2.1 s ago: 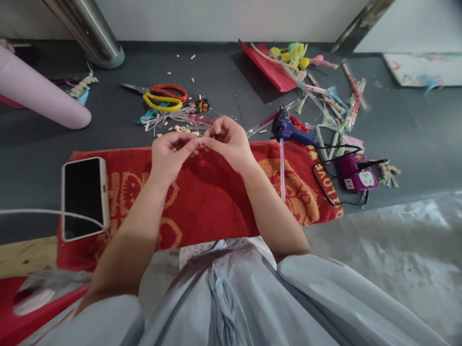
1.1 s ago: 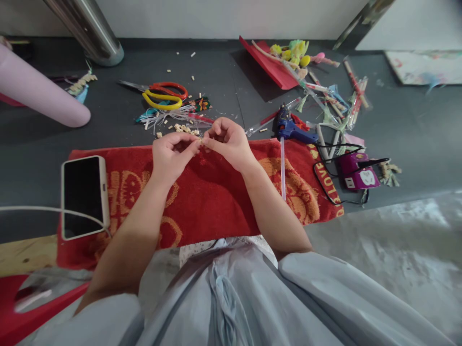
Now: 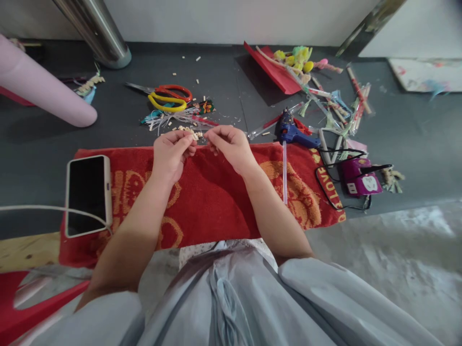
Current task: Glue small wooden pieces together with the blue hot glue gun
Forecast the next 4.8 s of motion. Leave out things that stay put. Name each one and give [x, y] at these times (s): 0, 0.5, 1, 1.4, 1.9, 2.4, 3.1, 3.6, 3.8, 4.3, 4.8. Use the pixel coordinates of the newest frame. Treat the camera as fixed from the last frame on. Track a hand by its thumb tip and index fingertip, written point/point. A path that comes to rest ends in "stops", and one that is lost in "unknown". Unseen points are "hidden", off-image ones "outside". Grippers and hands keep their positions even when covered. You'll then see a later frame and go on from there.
small pale wooden piece: [196, 137] [199, 141] [201, 143] [201, 142] [204, 143] [205, 144] [204, 139] [201, 140] [202, 140] stops
left hand: [195, 136]/[192, 138] [200, 138]/[195, 141] [200, 137]/[194, 137] [201, 140]/[193, 136] [209, 144]/[197, 139] [209, 144]/[196, 142] [207, 141]/[201, 138] [199, 132]/[200, 142] [202, 134]/[201, 146] [206, 139]/[202, 141] [208, 143]/[204, 142]
right hand: [204, 132]/[205, 138] [196, 144]/[201, 147] [202, 142]/[201, 146] [207, 142]/[200, 145] [208, 144]/[209, 148] [207, 144]/[209, 147] [208, 140]/[209, 144] [209, 140]/[209, 144] [209, 140]/[207, 144] [208, 138]/[206, 142] [210, 141]/[211, 145]

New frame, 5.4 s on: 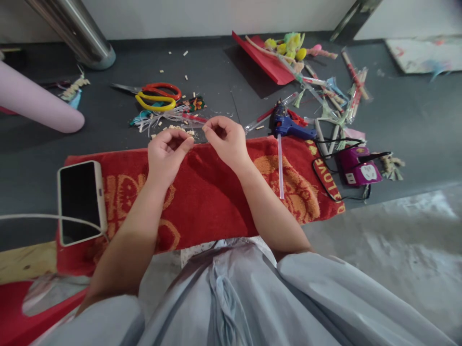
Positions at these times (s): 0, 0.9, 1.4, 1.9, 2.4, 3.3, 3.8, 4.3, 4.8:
right hand: [206, 129]/[205, 134] [207, 134]/[200, 126] [196, 139]/[192, 137] [197, 140]/[190, 140] [194, 138]/[193, 139] [195, 136]/[192, 142] [198, 139]/[196, 144] [194, 137]/[191, 140] [196, 140]/[196, 143]

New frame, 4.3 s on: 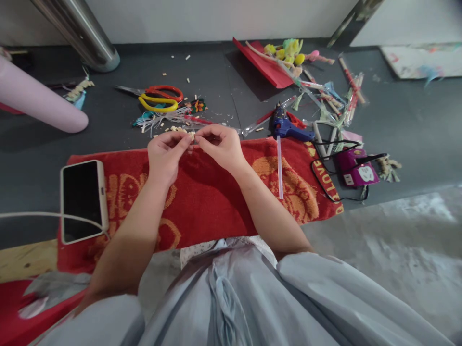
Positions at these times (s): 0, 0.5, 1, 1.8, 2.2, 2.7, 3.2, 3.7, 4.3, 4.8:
right hand: [195, 137]/[193, 140] [198, 140]/[197, 143] [195, 136]/[194, 140] [207, 130]/[208, 134] [215, 127]/[214, 133] [196, 138]/[194, 140] [195, 140]/[197, 144] [190, 137]/[192, 141] [190, 140]/[189, 136] [192, 140]/[193, 135]

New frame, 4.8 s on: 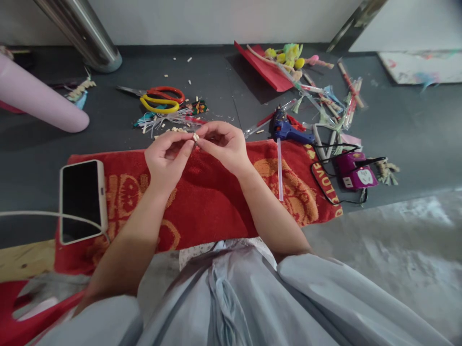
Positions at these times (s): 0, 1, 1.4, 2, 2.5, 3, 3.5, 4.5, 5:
right hand: [194, 141]/[194, 136] [194, 141]/[194, 143] [196, 140]/[194, 139] [194, 139]/[195, 140] [194, 141]/[194, 142] [195, 138]/[192, 140] [196, 140]/[192, 140] [201, 143]/[202, 145] [215, 131]/[215, 138]

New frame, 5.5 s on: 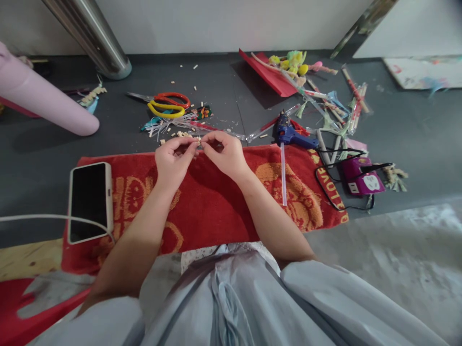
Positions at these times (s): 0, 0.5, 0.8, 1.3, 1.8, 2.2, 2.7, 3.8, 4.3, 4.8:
small pale wooden piece: [199, 142] [201, 145] [195, 141] [185, 136] [195, 140] [198, 142] stops
left hand: [199, 142]/[196, 141] [202, 147]/[200, 146] [195, 140]/[193, 141] [186, 133]/[184, 135] [195, 139]/[192, 139] [199, 143]/[196, 141] [198, 145]/[198, 140] [199, 147]/[194, 141] [199, 147]/[198, 141] [199, 148]/[198, 142]
right hand: [202, 144]/[201, 146] [205, 147]/[207, 150] [218, 137]/[219, 143] [222, 141]/[222, 140] [209, 140]/[207, 143] [200, 145]/[199, 144] [202, 143]/[201, 144] [248, 139]/[239, 142] [299, 142]/[302, 130] [296, 138]/[300, 124]

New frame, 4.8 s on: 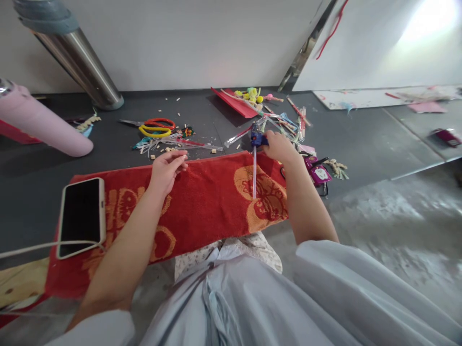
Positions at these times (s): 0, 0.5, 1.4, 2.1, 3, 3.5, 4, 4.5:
blue hot glue gun: [258, 139] [262, 136] [255, 139] [268, 129] [298, 104] [234, 118] [218, 137] [214, 142]
small pale wooden piece: [186, 154] [189, 155] [238, 123] [240, 120] [219, 122] [180, 139] [167, 144] [174, 146]
left hand: [187, 157]/[185, 153] [189, 157]/[188, 154] [238, 125]/[237, 123] [241, 121]/[240, 121] [218, 123]/[217, 122] [182, 140]/[179, 139] [168, 143]/[165, 143] [175, 145]/[173, 144]
right hand: [263, 147]/[264, 137] [263, 144]/[264, 136] [259, 146]/[258, 138] [268, 135]/[269, 130] [288, 108]/[287, 115] [233, 126]/[230, 133] [215, 142]/[215, 153] [210, 147]/[213, 159]

